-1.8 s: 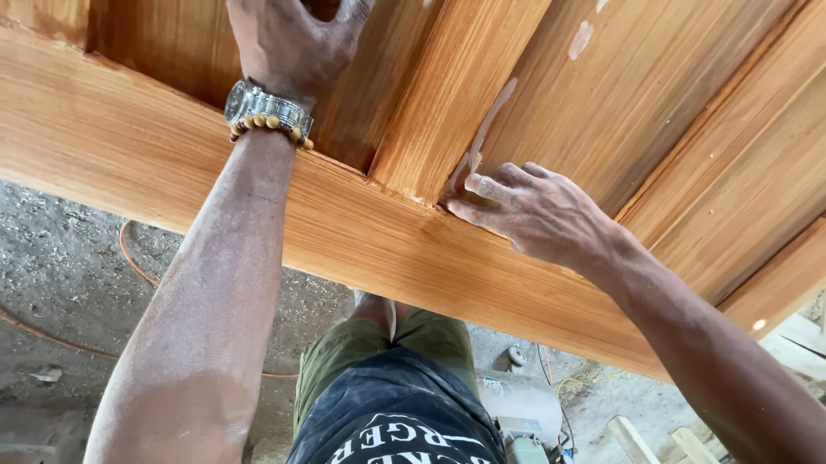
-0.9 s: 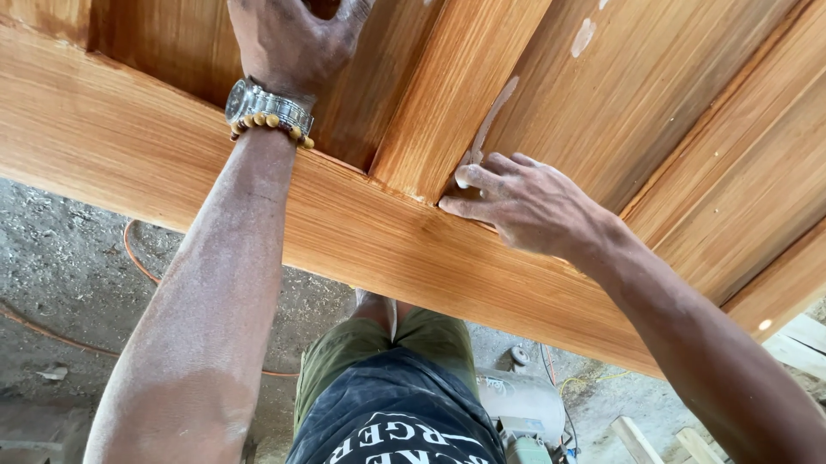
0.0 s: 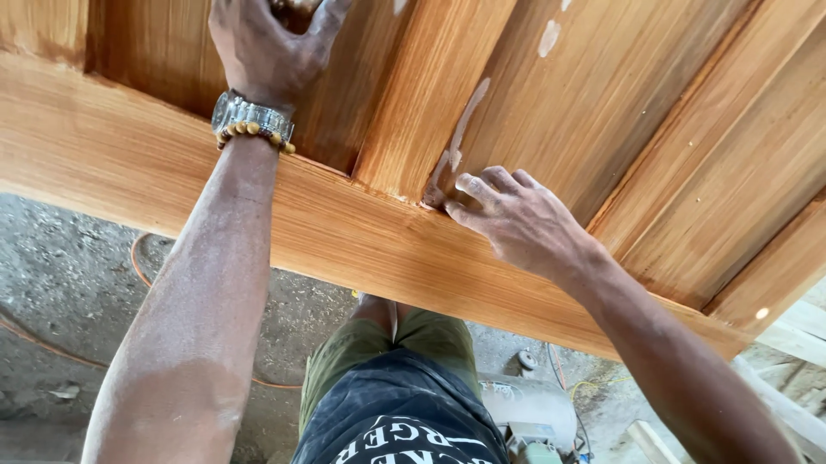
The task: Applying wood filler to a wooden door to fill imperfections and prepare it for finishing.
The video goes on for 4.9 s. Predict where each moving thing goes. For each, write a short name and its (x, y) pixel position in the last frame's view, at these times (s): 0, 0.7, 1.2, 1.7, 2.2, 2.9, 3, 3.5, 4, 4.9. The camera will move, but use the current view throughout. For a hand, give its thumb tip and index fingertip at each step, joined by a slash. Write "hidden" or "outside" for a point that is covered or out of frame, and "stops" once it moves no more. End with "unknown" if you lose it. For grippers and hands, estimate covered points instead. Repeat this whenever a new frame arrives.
small white cup of wood filler: (294, 9) (466, 285) (526, 274) (639, 99) (660, 88) (663, 86) (667, 82) (664, 83) (663, 82) (657, 91)
left hand: outside/(294, 0) (456, 308)/(469, 254) (504, 287)/(538, 244) (636, 120)/(655, 57) (678, 100)/(656, 55) (686, 104)/(655, 53) (691, 101)/(653, 54) (689, 98)/(654, 52) (688, 99)/(651, 54) (672, 114)/(654, 56)
right hand: (485, 224)/(447, 205) (487, 312)/(481, 285) (536, 297)/(539, 285) (701, 154)/(719, 133) (748, 40)/(771, 18) outside outside outside outside outside

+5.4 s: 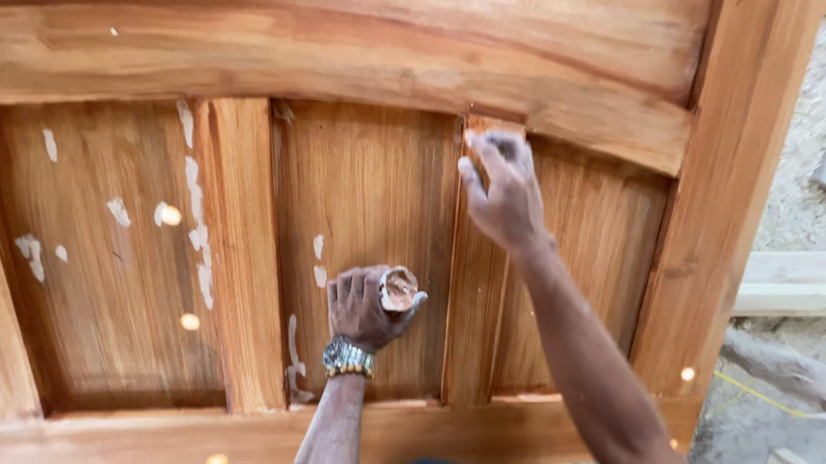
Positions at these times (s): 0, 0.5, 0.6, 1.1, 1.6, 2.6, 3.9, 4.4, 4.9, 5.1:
left hand: (422, 292)/(387, 264) (417, 291)/(383, 263) (415, 291)/(383, 263) (411, 293)/(382, 261) (413, 284)/(383, 262) (434, 283)/(394, 263) (438, 290)/(394, 266) (431, 286)/(390, 265) stops
right hand: (463, 157)/(467, 131) (451, 129)/(455, 104) (452, 128)/(454, 98) (419, 310)/(418, 283) (412, 296)/(413, 295) (521, 318)/(512, 294) (549, 371)/(523, 341) (572, 385)/(550, 355) (548, 405)/(539, 374) (547, 407)/(537, 378)

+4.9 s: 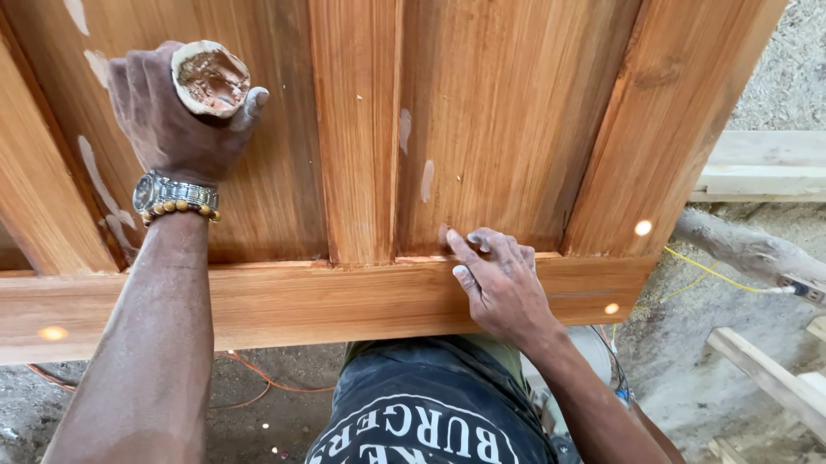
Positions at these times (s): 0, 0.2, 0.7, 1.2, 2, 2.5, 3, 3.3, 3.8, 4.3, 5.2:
small white cup of wood filler: (210, 81) (212, 81) (215, 86) (215, 90) (219, 90) (218, 87) (223, 91) (420, 109) (477, 140) (297, 125) (258, 120)
left hand: (268, 96)/(199, 59) (268, 96)/(204, 60) (275, 98)/(199, 65) (270, 100)/(200, 64) (269, 99)/(201, 59) (266, 93)/(197, 56) (286, 104)/(215, 57) (436, 146)/(409, 80) (483, 162)/(472, 99) (325, 136)/(281, 95) (312, 126)/(244, 96)
right hand: (458, 275)/(451, 239) (456, 277)/(448, 244) (486, 277)/(491, 240) (565, 206)/(581, 173) (474, 63)/(477, 19) (426, 8)/outside (401, 44)/outside (425, 145)/(419, 120) (471, 178)/(491, 164) (646, 81)/(616, 69) (654, 102)/(624, 92)

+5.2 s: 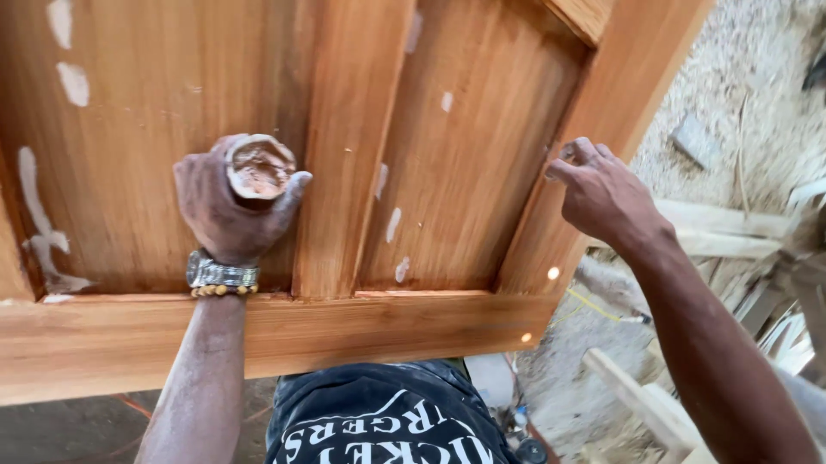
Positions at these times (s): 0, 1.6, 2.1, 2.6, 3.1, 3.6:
small white cup of wood filler: (261, 169) hidden hidden hidden (104, 400) (268, 423)
right hand: (573, 188)/(553, 177) (534, 343)/(543, 329) (509, 357)/(526, 338) (483, 348)/(503, 335) (483, 352)/(491, 335) (269, 456)/(257, 437)

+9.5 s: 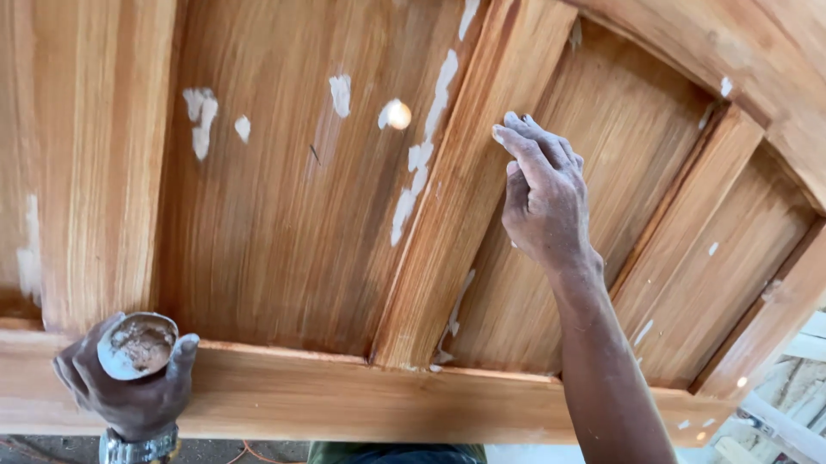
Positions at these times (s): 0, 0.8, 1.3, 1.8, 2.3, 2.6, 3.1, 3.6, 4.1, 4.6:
small white cup of wood filler: (138, 347) (136, 349) (72, 359) outside outside outside outside (0, 322) (11, 185) outside
left hand: (191, 338)/(110, 323) (190, 341)/(112, 330) (114, 358)/(34, 355) outside/(253, 463) outside outside outside (41, 351)/outside (45, 214)/outside outside
right hand: (521, 161)/(498, 134) (508, 228)/(477, 204) (476, 428)/(482, 399) outside outside outside outside outside outside outside

